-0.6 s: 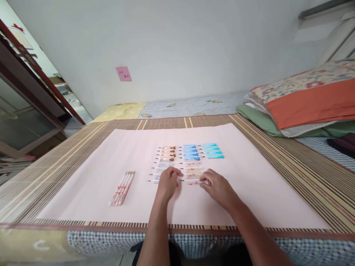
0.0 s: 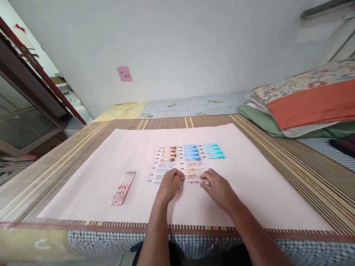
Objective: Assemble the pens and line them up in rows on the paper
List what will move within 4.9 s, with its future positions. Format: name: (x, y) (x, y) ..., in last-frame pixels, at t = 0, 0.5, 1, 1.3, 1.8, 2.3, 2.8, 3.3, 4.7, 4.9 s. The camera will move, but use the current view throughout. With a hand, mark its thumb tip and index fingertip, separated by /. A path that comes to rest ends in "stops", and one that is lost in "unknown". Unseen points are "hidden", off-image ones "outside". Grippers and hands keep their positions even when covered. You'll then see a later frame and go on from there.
pink patterned pen: (126, 189) (126, 189) (126, 189) (126, 189) (133, 186) (139, 183) (175, 176) (183, 176) (201, 172) (200, 172)
left hand: (179, 179)/(184, 177) (161, 174)/(159, 172) (160, 174)/(156, 172) (162, 172)/(159, 172) (128, 180)/(131, 180) (138, 185)/(138, 185) (173, 175)/(173, 173) (173, 172)/(173, 170) (187, 169)/(186, 177) (185, 169)/(187, 171)
right hand: (204, 182)/(202, 182) (229, 161)/(225, 170) (218, 164)/(216, 165) (183, 192)/(180, 196) (171, 208)/(171, 212) (170, 209)/(170, 212) (179, 186)/(176, 189) (188, 178)/(188, 184) (196, 170)/(197, 178) (197, 170)/(197, 176)

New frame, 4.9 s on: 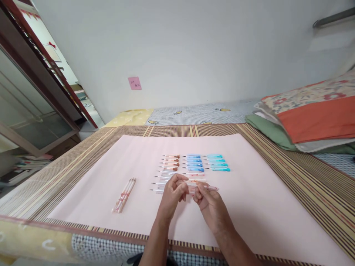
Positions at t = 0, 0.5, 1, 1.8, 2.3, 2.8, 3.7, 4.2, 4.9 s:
pink patterned pen: (201, 187) (201, 186) (202, 187) (200, 187) (192, 184) (186, 182) (179, 198) (177, 205) (183, 209)
left hand: (187, 182)/(189, 183) (192, 185)/(191, 180) (192, 183)/(191, 185) (186, 177)/(181, 188) (178, 174)/(175, 184) (173, 173)/(169, 182) (176, 174)/(174, 188) (174, 175)/(170, 185) (185, 179)/(181, 183)
right hand: (198, 183)/(199, 189) (199, 183)/(198, 189) (199, 183)/(198, 190) (202, 184)/(196, 182) (203, 182)/(199, 184) (209, 178)/(202, 183) (180, 193)/(183, 197) (191, 190)/(190, 190) (202, 186)/(199, 185)

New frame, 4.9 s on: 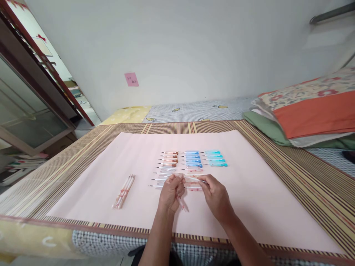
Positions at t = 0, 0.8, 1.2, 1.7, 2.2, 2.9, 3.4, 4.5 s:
pink patterned pen: (183, 202) (181, 201) (181, 200) (177, 195) (175, 195) (176, 195) (177, 196) (182, 199)
thin white pen refill: (193, 179) (189, 172) (191, 173) (189, 172) (213, 167) stops
left hand: (184, 174)/(180, 179) (184, 175)/(183, 175) (181, 171)/(180, 167) (174, 169)/(173, 172) (171, 169)/(171, 169) (173, 170)/(172, 170) (174, 170)/(174, 170) (186, 173)/(184, 173)
right hand: (201, 181)/(197, 180) (195, 173)/(193, 174) (195, 174)/(194, 176) (204, 174)/(200, 172) (223, 168)/(217, 168) (223, 166)/(220, 167) (223, 164)/(220, 167) (194, 176)/(192, 183)

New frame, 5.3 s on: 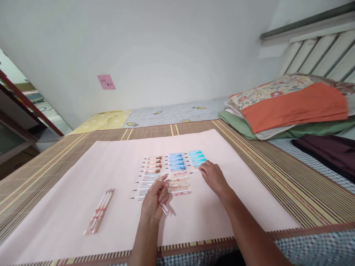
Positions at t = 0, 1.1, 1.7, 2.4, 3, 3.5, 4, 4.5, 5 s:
pink patterned pen: (165, 209) (165, 209) (165, 209) (166, 209) (164, 201) (173, 187) (198, 170) stops
left hand: (163, 178)/(166, 176) (164, 178)/(167, 177) (164, 178)/(167, 177) (164, 178)/(167, 177) (152, 176)/(158, 174) (146, 175)/(159, 171) (153, 175)/(159, 173) stops
right hand: (204, 169)/(201, 172) (199, 172)/(196, 171) (196, 173)/(191, 173) (205, 171)/(200, 171) (166, 200)/(165, 199) (181, 188)/(179, 190) (206, 170)/(203, 174) (206, 167)/(203, 171) (207, 168)/(202, 168)

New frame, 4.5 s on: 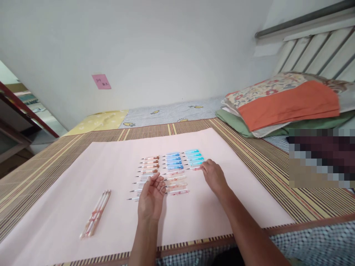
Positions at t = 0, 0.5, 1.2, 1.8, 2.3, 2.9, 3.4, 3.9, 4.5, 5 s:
left hand: (152, 176)/(158, 174) (152, 177)/(157, 175) (152, 177)/(157, 175) (153, 177)/(158, 175) (154, 177)/(158, 175) (154, 177)/(158, 175) (154, 177)/(159, 175) (155, 177)/(159, 176) (155, 177)/(159, 175) (156, 177)/(152, 191)
right hand: (203, 166)/(201, 170) (204, 167)/(200, 167) (207, 170)/(205, 172) (206, 168)/(204, 170) (205, 168)/(206, 164) (202, 168)/(200, 167) (204, 168)/(202, 168) (203, 167)/(201, 168) (203, 167)/(201, 167) (201, 164)/(200, 164)

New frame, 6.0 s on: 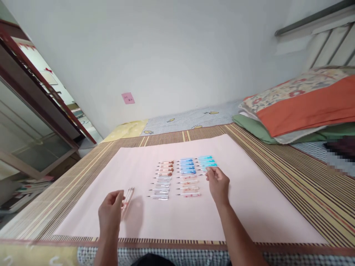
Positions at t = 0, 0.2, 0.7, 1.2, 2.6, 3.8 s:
pink patterned pen: (128, 202) (128, 202) (130, 196) (135, 193) (187, 180) (189, 178)
left hand: (125, 191)/(124, 193) (125, 202)/(122, 205) (128, 200)/(127, 204) (139, 196)/(137, 197) (187, 183)/(186, 186) (182, 180)/(185, 181)
right hand: (208, 167)/(207, 171) (212, 165)/(210, 169) (212, 165)/(210, 169) (213, 163)/(212, 168) (190, 177)/(192, 181) (191, 176)/(193, 179)

